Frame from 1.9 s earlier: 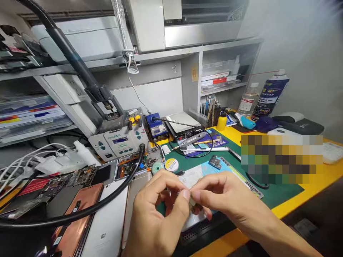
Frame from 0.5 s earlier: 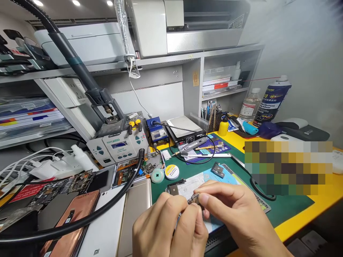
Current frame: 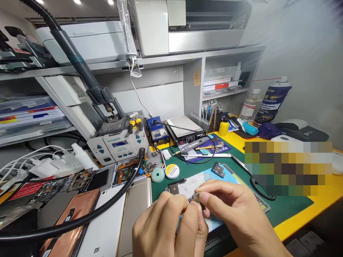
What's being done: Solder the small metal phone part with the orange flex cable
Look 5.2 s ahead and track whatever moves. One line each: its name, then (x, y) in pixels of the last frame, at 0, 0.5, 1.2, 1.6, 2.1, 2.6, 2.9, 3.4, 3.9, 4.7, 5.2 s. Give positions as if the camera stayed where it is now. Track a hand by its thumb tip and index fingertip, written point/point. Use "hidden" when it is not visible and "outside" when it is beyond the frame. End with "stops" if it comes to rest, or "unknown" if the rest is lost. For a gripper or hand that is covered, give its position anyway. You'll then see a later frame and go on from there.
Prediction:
small metal phone part with orange flex cable: (195, 198) (195, 201) (193, 207) (195, 208) (194, 205) (194, 207) (194, 207) (194, 208) (191, 207) stops
left hand: (186, 204)/(196, 207) (189, 199)/(193, 199) (196, 194)/(193, 212) (195, 196)/(193, 211) (192, 198)/(190, 209) (190, 199)/(187, 210) (196, 194)/(193, 206) (197, 193)/(194, 207) (188, 190)/(185, 208) (185, 186)/(190, 200) (186, 187)/(188, 200)
right hand: (193, 196)/(194, 200) (192, 202)/(191, 204) (193, 194)/(184, 199) (188, 203)/(188, 207) (188, 202)/(189, 210) (186, 206)/(190, 210) (189, 196)/(187, 210) (187, 200)/(186, 203) (193, 197)/(186, 199) (189, 198)/(186, 196) (187, 202)/(186, 193)

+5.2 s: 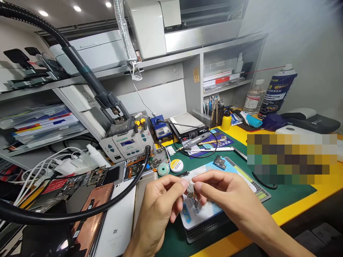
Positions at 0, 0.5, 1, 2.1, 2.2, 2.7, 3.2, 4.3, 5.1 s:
small metal phone part with orange flex cable: (191, 192) (185, 183) (186, 178) (198, 201) (197, 198) (194, 192) (190, 182) (191, 197) (192, 196)
left hand: (187, 177)/(190, 189) (182, 174)/(182, 179) (183, 175)/(184, 180) (200, 193)/(198, 200) (199, 189)/(196, 198) (197, 184)/(194, 193) (192, 182)/(190, 180) (189, 185)/(186, 194) (192, 184)/(188, 195)
right hand: (188, 189)/(188, 183) (186, 202)/(183, 177) (190, 183)/(184, 175) (194, 190)/(196, 195) (189, 183)/(192, 187) (192, 193)/(199, 197) (187, 184)/(200, 192) (193, 191)/(196, 192) (196, 192)/(198, 191)

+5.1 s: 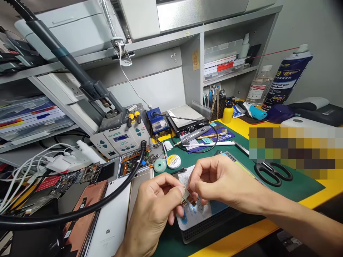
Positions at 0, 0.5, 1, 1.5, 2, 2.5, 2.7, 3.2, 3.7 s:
small metal phone part with orange flex cable: (188, 198) (190, 200) (188, 199) (189, 198) (185, 189) (184, 185) (184, 188) (184, 194) (186, 193)
left hand: (188, 185)/(184, 196) (189, 190)/(185, 198) (188, 187)/(185, 197) (191, 190)/(186, 197) (185, 181)/(186, 184) (184, 175)/(185, 184) (184, 178)/(184, 188) (186, 185)/(186, 197) (189, 184)/(190, 196)
right hand: (193, 194)/(195, 193) (186, 194)/(190, 187) (191, 193)/(192, 193) (188, 192)/(192, 188) (186, 191)/(193, 195) (180, 189)/(187, 190) (180, 189)/(187, 190) (182, 189)/(188, 193) (186, 186)/(191, 190)

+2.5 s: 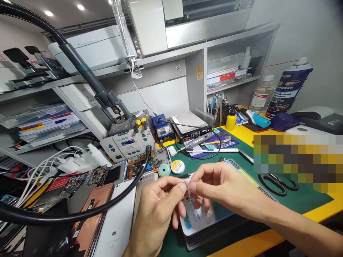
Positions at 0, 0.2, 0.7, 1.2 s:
small metal phone part with orange flex cable: (188, 190) (188, 193) (189, 199) (191, 198)
left hand: (188, 180)/(189, 189) (188, 182)/(188, 193) (190, 189)/(190, 201) (193, 189)/(194, 202)

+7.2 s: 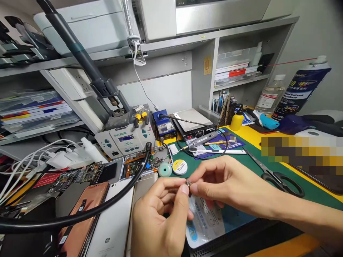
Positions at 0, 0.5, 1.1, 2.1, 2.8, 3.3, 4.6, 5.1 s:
small metal phone part with orange flex cable: (188, 186) (190, 188) (193, 191) (196, 193) (199, 201) (199, 209) (202, 211) (202, 209)
left hand: (191, 183)/(191, 186) (191, 186)/(192, 193) (194, 191)/(194, 194) (197, 192)/(197, 197) (196, 196)/(196, 199) (197, 198)/(196, 209) (200, 187)/(199, 195) (204, 188)/(201, 196)
right hand: (186, 196)/(190, 192) (188, 204)/(192, 198) (192, 196)/(196, 203) (197, 198)/(197, 207) (204, 185)/(208, 197) (248, 218)/(227, 200) (205, 183)/(214, 188) (205, 182)/(214, 188)

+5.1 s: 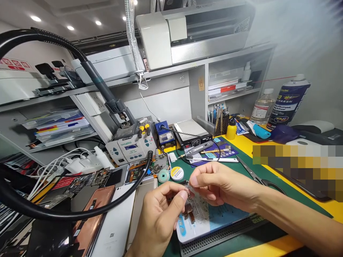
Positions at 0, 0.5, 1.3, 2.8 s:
small metal phone part with orange flex cable: (188, 206) (187, 203) (179, 204) (189, 212)
left hand: (188, 188)/(189, 197) (186, 185)/(190, 192) (186, 196)/(192, 207) (181, 194)/(186, 203)
right hand: (189, 183)/(198, 189) (185, 193)/(190, 191) (196, 198)/(198, 199) (192, 193)/(200, 201)

